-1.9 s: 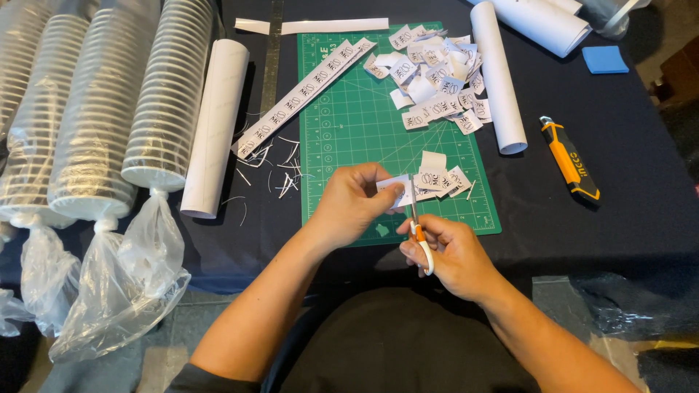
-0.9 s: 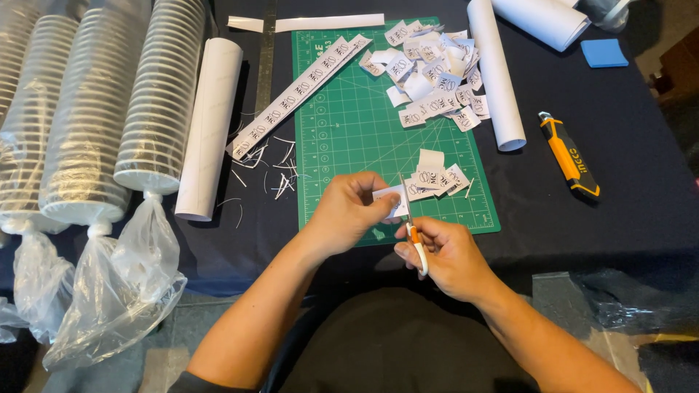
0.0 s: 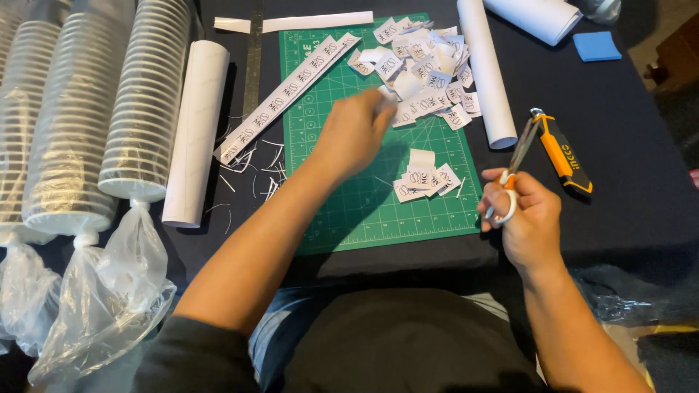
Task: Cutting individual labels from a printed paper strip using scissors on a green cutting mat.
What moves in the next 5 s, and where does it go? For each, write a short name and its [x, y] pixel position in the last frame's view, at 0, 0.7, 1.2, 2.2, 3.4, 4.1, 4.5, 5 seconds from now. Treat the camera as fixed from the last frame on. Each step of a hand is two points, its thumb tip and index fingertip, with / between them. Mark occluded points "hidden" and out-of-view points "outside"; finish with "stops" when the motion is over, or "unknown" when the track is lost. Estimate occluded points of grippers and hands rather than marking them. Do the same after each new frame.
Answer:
orange and white scissors: [511, 175] [526, 174] [548, 176] [532, 176] [531, 169] [466, 198] [448, 199] [428, 202]
printed label strip: [283, 95] [283, 95] [283, 95] [279, 93] [390, 177] [370, 164] [347, 169] [360, 160]
printed label strip: hidden hidden hidden [294, 88] [366, 166] stops
small bunch of cut labels: [425, 178] [452, 119] hidden hidden hidden hidden hidden hidden
left hand: [391, 112]/[385, 117] [451, 137]/[440, 128] [494, 253]/[480, 183] [278, 115]/[260, 113] [347, 197]/[353, 174] [415, 152]/[400, 161] [402, 153]/[393, 165] [391, 149]/[402, 141]
right hand: [488, 187]/[485, 176] [497, 180]/[507, 166] [518, 181]/[524, 167] [506, 183]/[511, 170] [496, 174]/[511, 161] [444, 213]/[445, 201] [428, 218]/[428, 210] [411, 220]/[412, 202]

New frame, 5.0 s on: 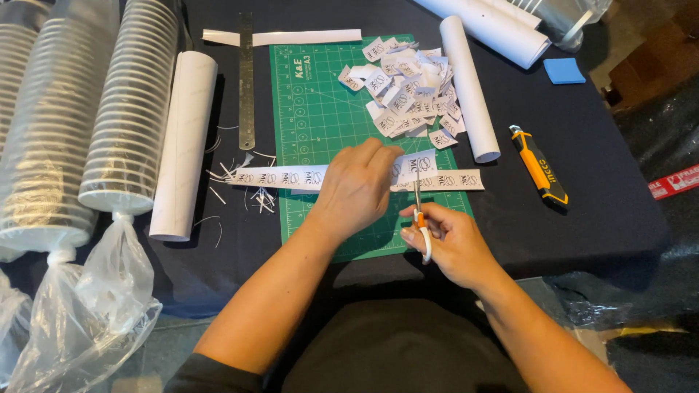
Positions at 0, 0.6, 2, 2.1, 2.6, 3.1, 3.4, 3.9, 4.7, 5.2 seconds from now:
orange and white scissors: [419, 215] [415, 213] [415, 215] [415, 216] [422, 211] [467, 173] [422, 216] [413, 213] stops
printed label strip: [355, 175] [338, 180] [341, 181] [341, 182] [328, 181] [347, 178] stops
left hand: [386, 164]/[396, 157] [384, 164]/[398, 151] [389, 169]/[399, 160] [389, 169]/[399, 160] [388, 167]/[397, 165] [388, 164]/[379, 173] [386, 160]/[379, 172] [390, 166]/[380, 178] stops
right hand: [404, 233]/[404, 215] [399, 231]/[399, 212] [398, 231]/[401, 218] [400, 231]/[402, 219] [403, 225]/[406, 214] [436, 186]/[442, 171] [405, 237]/[406, 219] [397, 228]/[397, 214] [395, 228]/[397, 218] [395, 228]/[398, 220]

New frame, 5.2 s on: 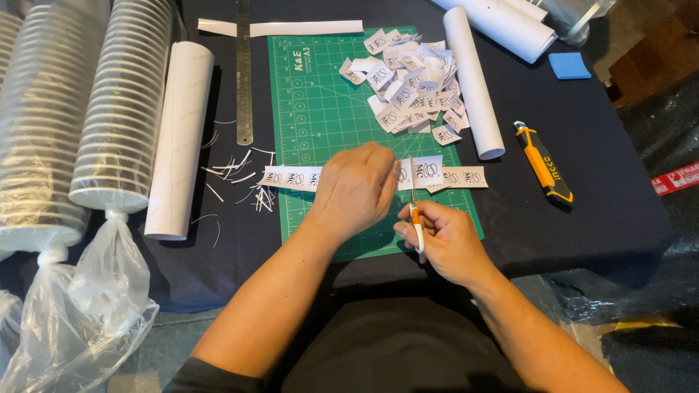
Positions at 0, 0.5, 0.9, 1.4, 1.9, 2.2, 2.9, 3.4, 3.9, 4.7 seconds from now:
orange and white scissors: [415, 211] [451, 181] [446, 205] [417, 210] [417, 211] [417, 210] [417, 210] [419, 210] [473, 173] [417, 213]
printed label strip: [352, 177] [346, 181] [362, 174] [366, 178] [366, 178] [367, 179] [366, 178] [352, 178] [374, 178] [376, 181]
left hand: [394, 164]/[385, 176] [406, 175]/[396, 184] [390, 160]/[380, 172] [393, 163]/[384, 179] stops
right hand: [398, 227]/[401, 219] [418, 195]/[429, 176] [425, 223]/[425, 205] [400, 229]/[399, 209] [400, 228]/[398, 209] [400, 229]/[400, 211] [400, 227]/[402, 216] [400, 226]/[403, 213] [441, 188]/[445, 174] [400, 231]/[399, 216]

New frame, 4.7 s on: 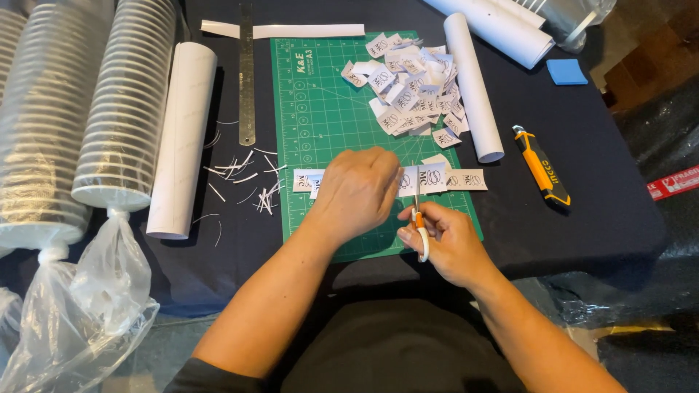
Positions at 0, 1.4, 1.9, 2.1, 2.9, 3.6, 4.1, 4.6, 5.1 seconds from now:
orange and white scissors: [418, 214] [417, 214] [446, 193] [474, 178] [417, 219] [414, 218] [414, 218] [432, 207] [463, 183]
printed label strip: [378, 182] [379, 181] [369, 188] [389, 185] [391, 185] [392, 185] [393, 183] [384, 190] [403, 180]
right hand: [401, 232]/[400, 217] [399, 231]/[402, 221] [419, 206]/[421, 193] [437, 188]/[447, 173] [402, 238]/[402, 222] [399, 238]/[400, 226] [397, 236]/[401, 228] [409, 221]/[413, 208] [435, 195]/[440, 183]

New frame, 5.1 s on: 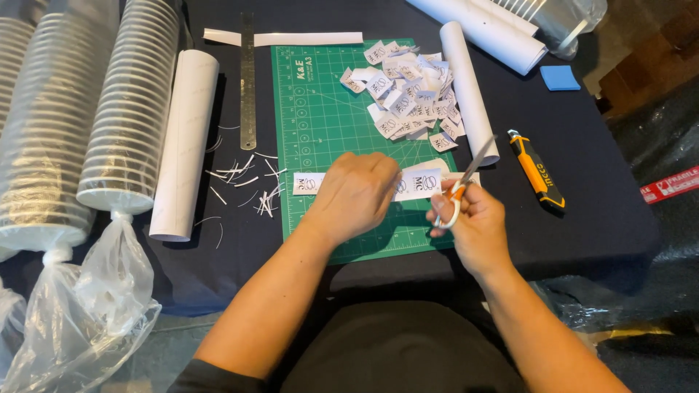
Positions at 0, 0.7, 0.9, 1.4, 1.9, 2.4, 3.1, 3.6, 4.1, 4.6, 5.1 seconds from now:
orange and white scissors: [461, 187] [416, 220] [416, 219] [415, 219] [416, 220] [449, 196] [480, 172] [426, 216] [419, 208] stops
printed label strip: [402, 183] [405, 185] [404, 185] [405, 183] [405, 184] [404, 194] [424, 173] [415, 164] [417, 172] stops
left hand: [392, 173]/[388, 184] [395, 175]/[391, 184] [396, 176]/[391, 184] [397, 174]/[391, 184] [397, 174]/[392, 182] [400, 185]/[394, 191] [401, 183]/[414, 171] [400, 177]/[406, 157] stops
right hand: [433, 198]/[439, 186] [400, 237]/[400, 224] [399, 237]/[400, 224] [399, 237]/[401, 226] [399, 235]/[402, 228] [419, 209]/[424, 198] [447, 178]/[461, 167] [408, 232]/[408, 213] [402, 223]/[402, 210] stops

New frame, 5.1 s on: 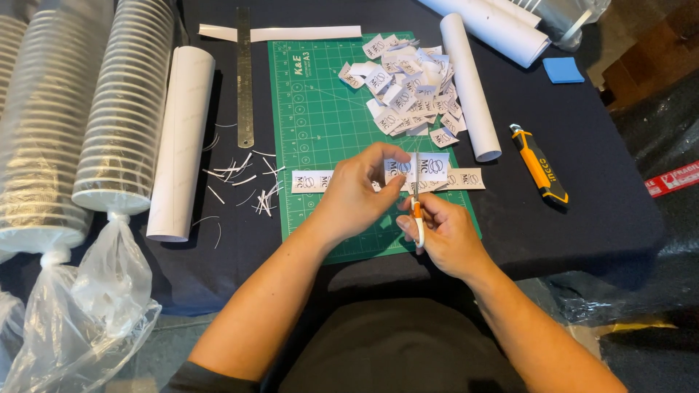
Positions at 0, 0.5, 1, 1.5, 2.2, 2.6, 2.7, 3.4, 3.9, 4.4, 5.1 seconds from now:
orange and white scissors: [417, 204] [417, 204] [444, 198] [502, 188] [503, 180] [504, 180] [506, 180] [539, 183] [534, 185] [530, 187] [486, 181]
printed label strip: [414, 168] [405, 168] [390, 164] hidden hidden hidden hidden hidden hidden hidden hidden
printed label strip: [388, 180] [388, 180] [388, 180] [388, 180] [388, 180] [388, 180] [388, 180] [386, 178] [389, 181] [398, 193] [364, 174]
small bunch of cut labels: [430, 183] [430, 183] [430, 183] [448, 171] [452, 163] [444, 121] [422, 88] hidden hidden hidden hidden
left hand: [398, 179]/[404, 159] [397, 181]/[403, 159] [392, 173]/[399, 156] [438, 205]/[433, 160] [436, 180]/[427, 166] [418, 125]/[416, 128] [394, 89]/[394, 93] [420, 170]/[412, 167] [422, 171]/[415, 173] [412, 177]/[415, 179] [416, 168]/[410, 173]
right hand: [399, 221]/[402, 212] [400, 221]/[403, 213] [424, 209]/[423, 203] [479, 193]/[480, 188] [482, 181]/[485, 175] [483, 183]/[487, 175] [484, 184]/[488, 176] [510, 182]/[522, 172] [498, 182]/[516, 172] [492, 185]/[512, 174] [455, 185]/[463, 174]

